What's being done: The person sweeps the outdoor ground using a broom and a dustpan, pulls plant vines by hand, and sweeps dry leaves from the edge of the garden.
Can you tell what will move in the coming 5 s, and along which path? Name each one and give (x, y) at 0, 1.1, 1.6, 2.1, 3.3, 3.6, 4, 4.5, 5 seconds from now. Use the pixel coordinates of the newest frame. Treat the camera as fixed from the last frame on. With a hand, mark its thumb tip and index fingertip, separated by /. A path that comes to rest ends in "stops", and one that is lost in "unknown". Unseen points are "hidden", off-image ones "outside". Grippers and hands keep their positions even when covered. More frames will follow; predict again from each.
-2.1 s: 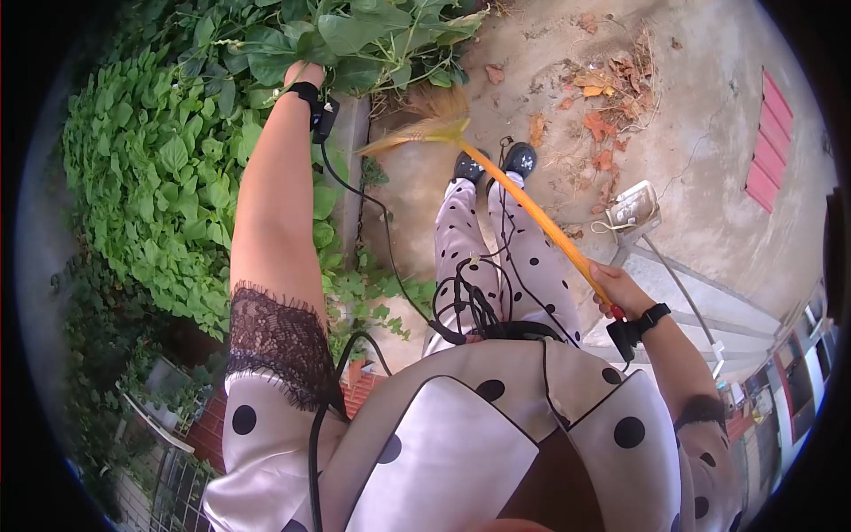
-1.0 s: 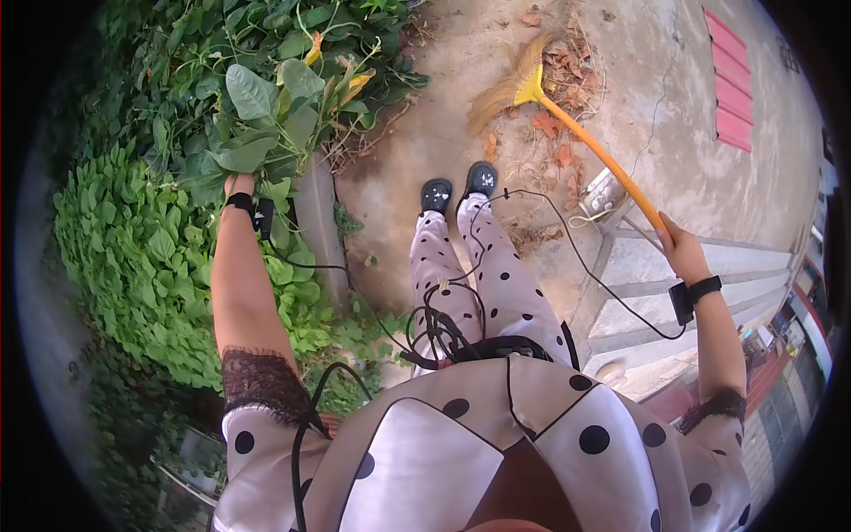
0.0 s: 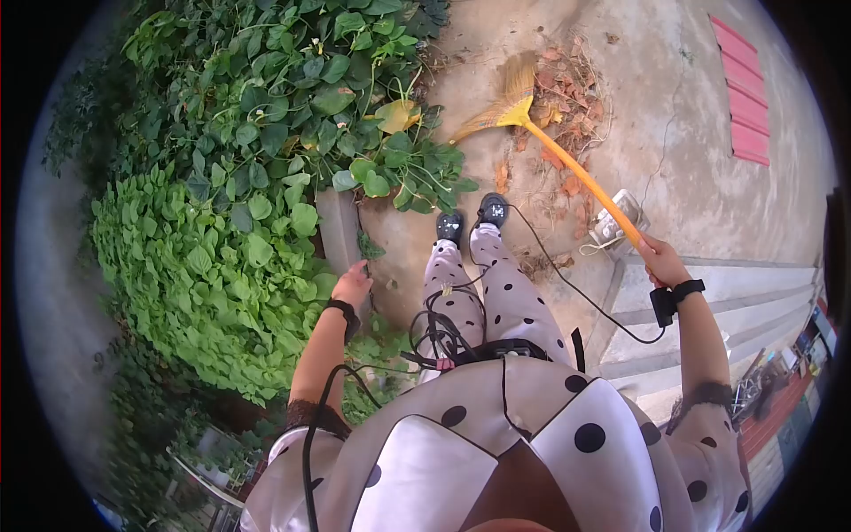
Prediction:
yellow broom with orange handle: (553, 146) (532, 125) (531, 85) (476, 17) (536, 75) (513, 56) (516, 81) (515, 92) (464, 129)
left hand: (370, 281)/(362, 261) (351, 322)/(345, 306) (405, 196)/(407, 163) (393, 193)/(389, 168) (357, 269)/(349, 245) (370, 240)/(366, 213) (508, 144)/(486, 135) (559, 169)/(554, 174) (516, 188)/(511, 195)
right hand: (642, 242)/(637, 234) (590, 227)/(591, 200) (545, 205)/(553, 188) (476, 106)/(492, 86) (597, 216)/(605, 182) (543, 175)/(550, 152) (532, 176)/(528, 164) (579, 228)/(578, 200) (552, 247)/(543, 221)

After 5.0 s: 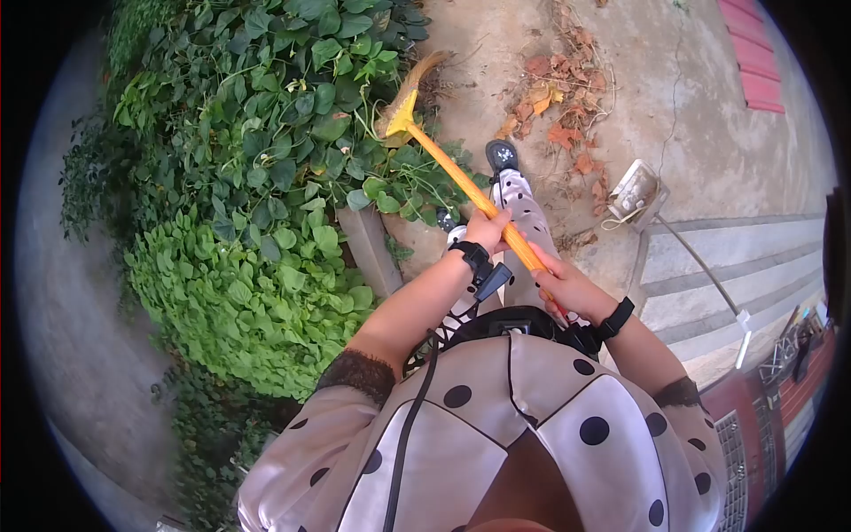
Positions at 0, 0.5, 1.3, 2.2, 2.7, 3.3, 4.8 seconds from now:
yellow broom with orange handle: (445, 162) (416, 188) (432, 147) (457, 142) (567, 96) (484, 60) (573, 27)
pile of dry brown leaves: (558, 104) (558, 104) (558, 104) (558, 104) (565, 88) (561, 94) (561, 94)
left hand: (507, 209)/(504, 214) (470, 191)/(476, 197) (473, 161)/(459, 167) (506, 157)/(508, 165) (617, 166)/(604, 152) (515, 110)/(502, 104) (377, 68)/(368, 62)
right hand: (538, 275)/(531, 245) (525, 234)/(500, 205) (515, 174)/(501, 175) (564, 183)/(548, 176) (640, 255)/(637, 223) (538, 172)/(535, 148) (651, 191)/(645, 166)

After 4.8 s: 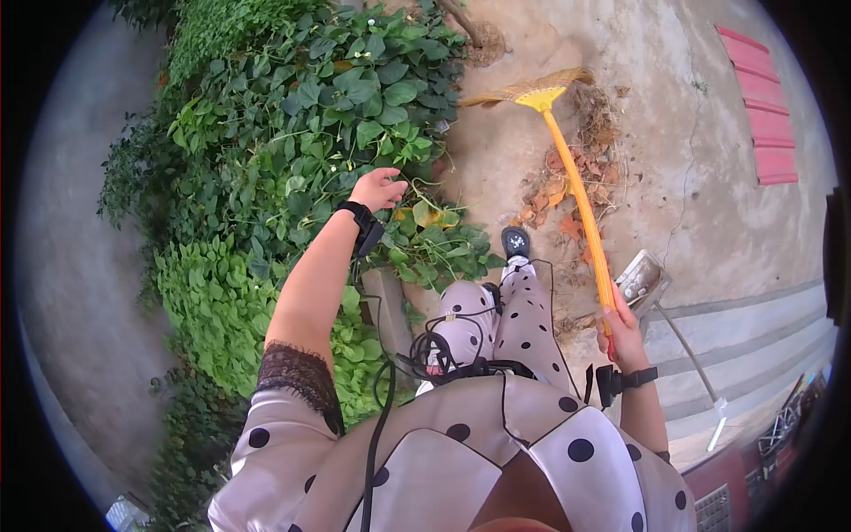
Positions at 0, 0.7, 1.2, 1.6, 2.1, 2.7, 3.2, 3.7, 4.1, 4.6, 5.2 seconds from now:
yellow broom with orange handle: (566, 160) (581, 137) (583, 153) (582, 170) (591, 172) (584, 164) (563, 124) (457, 134) (467, 144) (442, 90) (374, 99)
leafy vine bunch with withered brown leaves: (406, 77) (406, 77) (406, 77) (406, 77) (431, 83) (421, 65) (344, 70) (304, 97) (305, 104) (294, 116) (288, 120)
left hand: (404, 185)/(398, 173) (369, 125)/(364, 114) (427, 69)/(419, 61) (433, 79)/(423, 57) (440, 84)/(432, 66) (416, 78)/(410, 74) (317, 85)/(309, 83) (270, 116)/(261, 114) (269, 124)/(260, 124) (272, 139)/(262, 138) (267, 144)/(259, 142)
right hand: (608, 309)/(611, 285) (600, 248)/(600, 252) (584, 265)/(588, 268) (564, 278)/(570, 283) (556, 282)/(561, 286) (570, 267)/(574, 272) (562, 222)/(566, 225) (504, 251)/(503, 259) (510, 272)/(510, 279) (471, 178)/(485, 176) (451, 172)/(457, 177)

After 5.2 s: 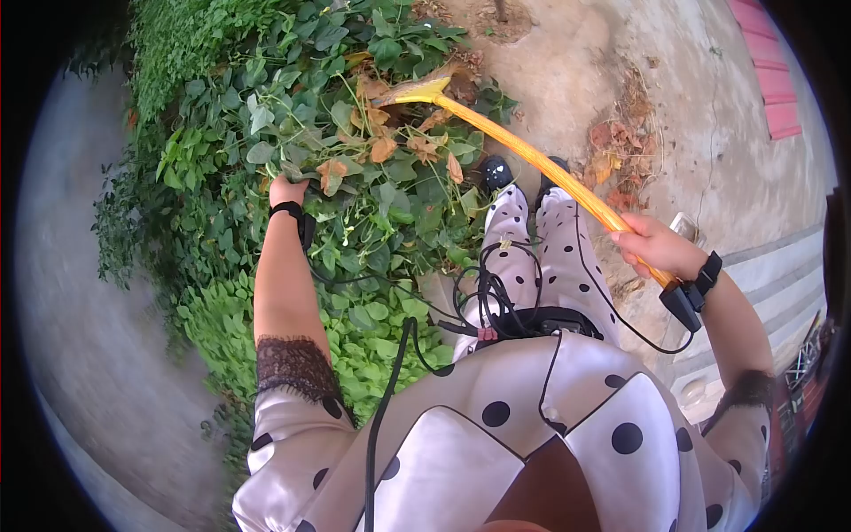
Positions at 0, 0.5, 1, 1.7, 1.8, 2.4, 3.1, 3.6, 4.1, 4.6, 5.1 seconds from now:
yellow broom with orange handle: (495, 130) (563, 111) (540, 105) outside (409, 6) (420, 69) (568, 118) (658, 139) (506, 109) (510, 119) (381, 67)
leafy vine bunch with withered brown leaves: (319, 140) (328, 180) (334, 221) (358, 220) (368, 220) (365, 216) (379, 213) (375, 194) (379, 193) (366, 210) (357, 212)
pile of dry brown leaves: (617, 157) (617, 157) (617, 157) (617, 157) (617, 157) (617, 157) (617, 157) (617, 151) (596, 147) stops
left hand: (307, 179)/(293, 178) (308, 226)/(296, 226) (314, 286)/(303, 294) (350, 276)/(346, 286) (360, 276)/(355, 287) (360, 270)/(355, 278) (385, 264)/(375, 272) (375, 241)/(356, 243) (393, 241)/(380, 244) (365, 259)/(356, 264) (355, 260)/(351, 259)
right hand: (618, 239)/(618, 240) (659, 298)/(648, 303) (639, 251)/(630, 257) (428, 24)/(438, 10) (436, 30)/(449, 23) (464, 88)/(466, 71) (646, 150)/(664, 157) (743, 258)/(744, 222) (520, 169)/(529, 161) (533, 186)/(536, 186) (444, 114)/(448, 119)

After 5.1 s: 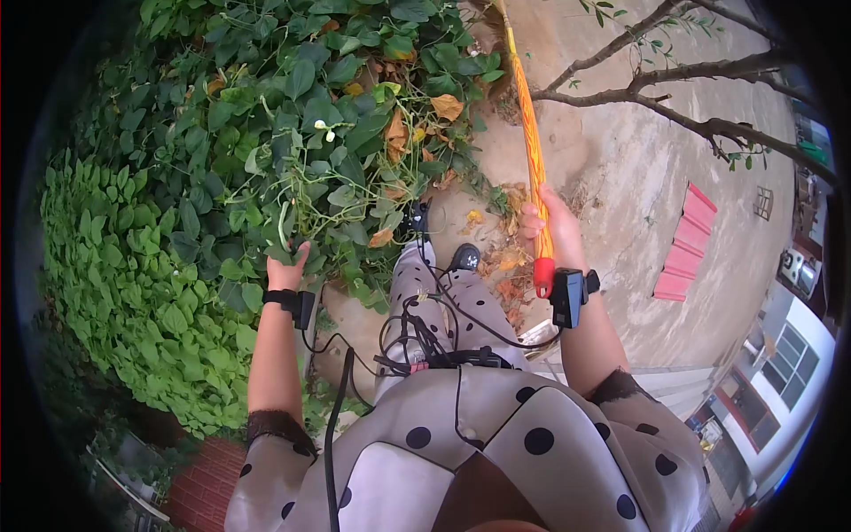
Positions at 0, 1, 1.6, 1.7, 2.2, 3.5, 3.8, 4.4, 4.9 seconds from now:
yellow broom with orange handle: (527, 109) (488, 147) (600, 302) (619, 304) (538, 186) (518, 117) (558, 159) (534, 178) (598, 267)
leafy vine bunch with withered brown leaves: (326, 189) (351, 200) (382, 217) (384, 217) (379, 215) (363, 203) (380, 186) (396, 195) (395, 211)
pile of dry brown leaves: (512, 246) (512, 246) (534, 277) (541, 269) (540, 250) stops
left hand: (307, 243)/(296, 237) (351, 264)/(341, 263) (382, 275)/(363, 275) (384, 271)/(364, 272) (380, 272)/(368, 264) (373, 258)/(363, 254) (390, 246)/(379, 239) (400, 258)/(386, 251) (397, 266)/(378, 265)
right hand: (545, 187)/(540, 190) (545, 210)/(544, 190) (625, 357)/(627, 342) (633, 379)/(638, 360) (525, 246)/(536, 235) (523, 166)/(507, 183) (584, 276)/(571, 281) (546, 245)/(534, 256) (605, 344)/(592, 347)

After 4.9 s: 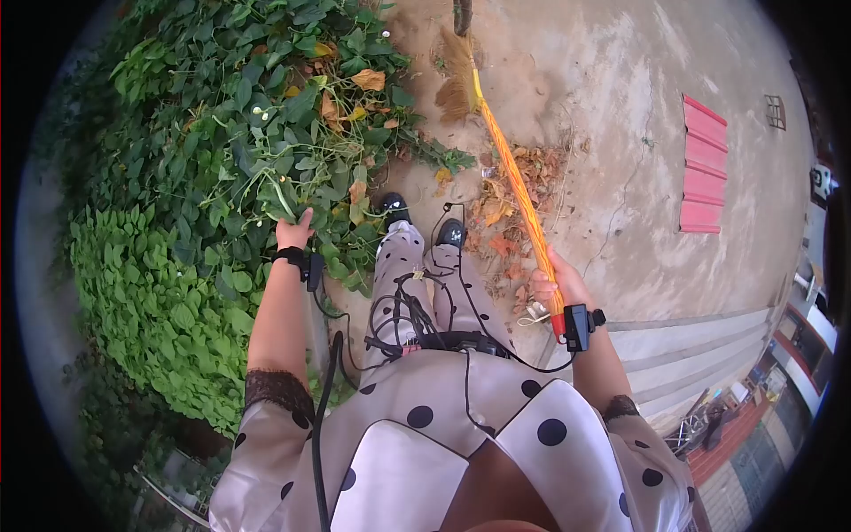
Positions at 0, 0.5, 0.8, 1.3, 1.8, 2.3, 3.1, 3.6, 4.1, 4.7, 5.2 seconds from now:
yellow broom with orange handle: (503, 149) (475, 167) (459, 158) (438, 161) (526, 180) (530, 186) (519, 189) (427, 131) (394, 49) (380, 99) (404, 63)
leafy vine bunch with withered brown leaves: (299, 162) (309, 169) (304, 166) (300, 159) (371, 141) (437, 130) (381, 92) (226, 119) (206, 147) (219, 153) (218, 154)
left hand: (310, 208)/(301, 214) (320, 214)/(308, 210) (307, 208)/(298, 206) (305, 202)/(297, 199) (376, 186)/(379, 179) (447, 146)/(444, 142) (363, 113)/(357, 104) (147, 138)/(149, 143) (139, 168)/(142, 176) (153, 183)/(157, 189) (156, 188)/(158, 191)
right hand: (554, 245)/(536, 252) (502, 244)/(492, 270) (469, 229)/(460, 253) (473, 249)/(451, 240) (556, 318)/(540, 312) (522, 290)/(527, 286) (526, 308)/(538, 294) (458, 238)/(469, 216) (395, 115)/(408, 109) (409, 167)/(415, 156) (437, 146)/(447, 124)

